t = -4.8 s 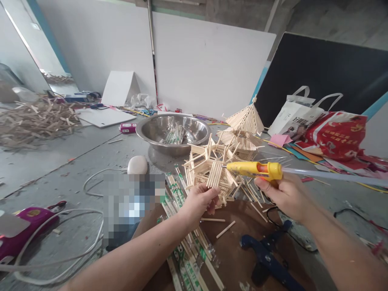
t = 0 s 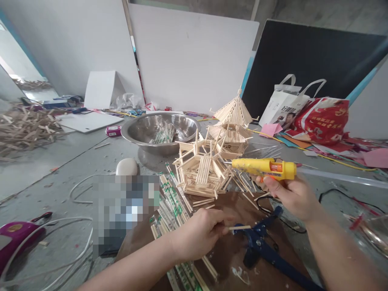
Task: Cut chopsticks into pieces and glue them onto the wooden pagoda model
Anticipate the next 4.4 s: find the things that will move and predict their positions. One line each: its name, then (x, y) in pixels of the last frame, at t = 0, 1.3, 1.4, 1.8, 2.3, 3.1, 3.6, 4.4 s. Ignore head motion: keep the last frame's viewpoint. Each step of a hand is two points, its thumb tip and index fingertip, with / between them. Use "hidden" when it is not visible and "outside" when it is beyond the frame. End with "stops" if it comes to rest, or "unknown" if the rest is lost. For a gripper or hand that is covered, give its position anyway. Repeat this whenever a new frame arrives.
yellow hot glue gun: (267, 168) (246, 158) (245, 158) (245, 159) (257, 157) (249, 172) (236, 168) (233, 166)
short chopstick piece: (239, 228) (248, 232) (243, 218) (226, 194) (225, 192) (235, 207) (246, 220) (244, 216)
left hand: (226, 229)/(238, 233) (233, 230)/(240, 233) (229, 220)/(235, 221) (217, 202)/(220, 199) (218, 202)/(219, 199) (235, 219)/(233, 230) (241, 234)/(237, 245) (237, 229)/(236, 241)
right hand: (266, 181)/(260, 181) (245, 167)/(249, 176) (244, 168)/(249, 177) (244, 168)/(250, 179) (254, 168)/(251, 174) (237, 187)/(238, 186) (237, 178)/(239, 180) (233, 174)/(234, 171)

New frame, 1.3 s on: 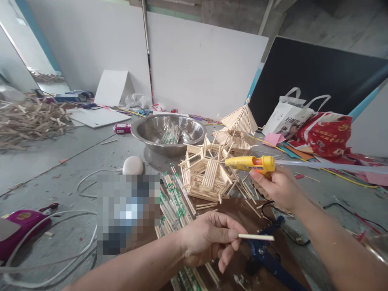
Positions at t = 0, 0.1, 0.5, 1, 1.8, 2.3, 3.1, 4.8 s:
yellow hot glue gun: (253, 164) (252, 164) (252, 165) (264, 164) (256, 178) (244, 173) (241, 171) (256, 166)
short chopstick piece: (255, 237) (250, 223) (232, 198) (231, 196) (242, 211) (251, 226) (249, 222) (216, 177)
left hand: (240, 234)/(246, 237) (236, 223)/(241, 226) (223, 205)/(226, 203) (224, 206)/(225, 203) (242, 223)/(238, 235) (246, 239)/(241, 250) (242, 234)/(240, 246) (219, 189)/(214, 198)
right hand: (252, 173)/(255, 182) (251, 174)/(255, 183) (251, 174)/(256, 185) (261, 174)/(257, 181) (244, 191)/(245, 191) (246, 182)/(246, 185) (242, 179)/(240, 176) (259, 172)/(257, 182)

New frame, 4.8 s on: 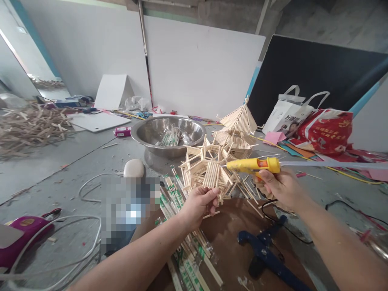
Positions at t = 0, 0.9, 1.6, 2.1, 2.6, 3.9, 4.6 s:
yellow hot glue gun: (256, 166) (253, 167) (251, 167) (266, 171) (277, 176) hidden (253, 162)
short chopstick piece: (211, 215) (211, 215) (211, 215) (211, 215) (211, 215) (219, 183) (216, 179)
left hand: (220, 190)/(215, 199) (221, 189)/(214, 197) (220, 190)/(214, 196) (223, 206)/(220, 209) (201, 221)/(205, 219) (223, 194)/(217, 206) (219, 190)/(217, 204)
right hand: (259, 172)/(258, 182) (255, 175)/(258, 184) (253, 174)/(250, 179) (272, 180)/(265, 190) (284, 187)/(272, 192) unknown

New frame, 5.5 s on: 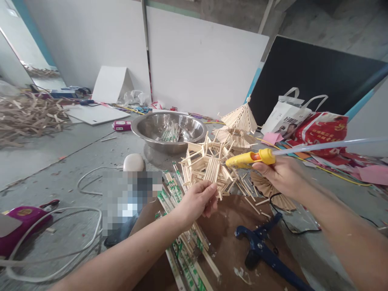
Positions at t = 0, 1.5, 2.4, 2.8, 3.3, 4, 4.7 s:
yellow hot glue gun: (252, 159) (252, 159) (254, 160) (247, 171) (242, 171) stops
right hand: (254, 165)/(254, 168) (252, 166)/(252, 167) (255, 167)/(255, 173) (248, 178)/(252, 182) (242, 180)/(250, 179) (242, 179)/(248, 177) (242, 178)/(251, 180)

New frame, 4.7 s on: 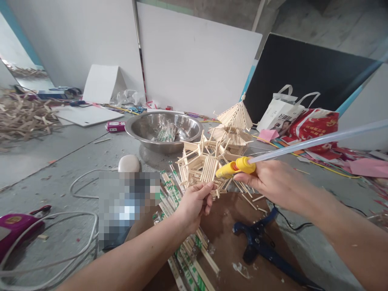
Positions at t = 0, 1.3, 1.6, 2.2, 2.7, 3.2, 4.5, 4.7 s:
yellow hot glue gun: (237, 167) (250, 164) (249, 156) (244, 156) stops
right hand: (238, 176)/(247, 178) (252, 172)/(255, 176) (250, 163)/(254, 170) (246, 163)/(249, 163) stops

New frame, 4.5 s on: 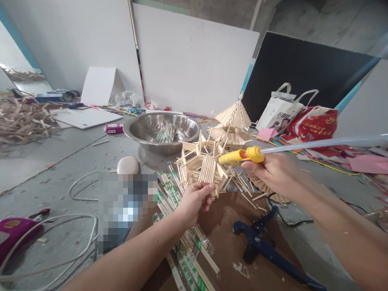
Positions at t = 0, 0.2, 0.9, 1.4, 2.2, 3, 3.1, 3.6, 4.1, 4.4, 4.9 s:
yellow hot glue gun: (242, 156) (242, 156) (244, 155) (256, 161) (274, 170) (273, 172) (272, 172) (272, 173) stops
left hand: (215, 185)/(210, 192) (215, 185)/(210, 192) (215, 185)/(210, 191) (215, 185)/(210, 191) (216, 185)/(209, 192) (214, 186)/(211, 195) (214, 186)/(212, 195) (213, 184)/(215, 194) (213, 184)/(216, 194) (215, 188)/(215, 197) (215, 185)/(212, 195)

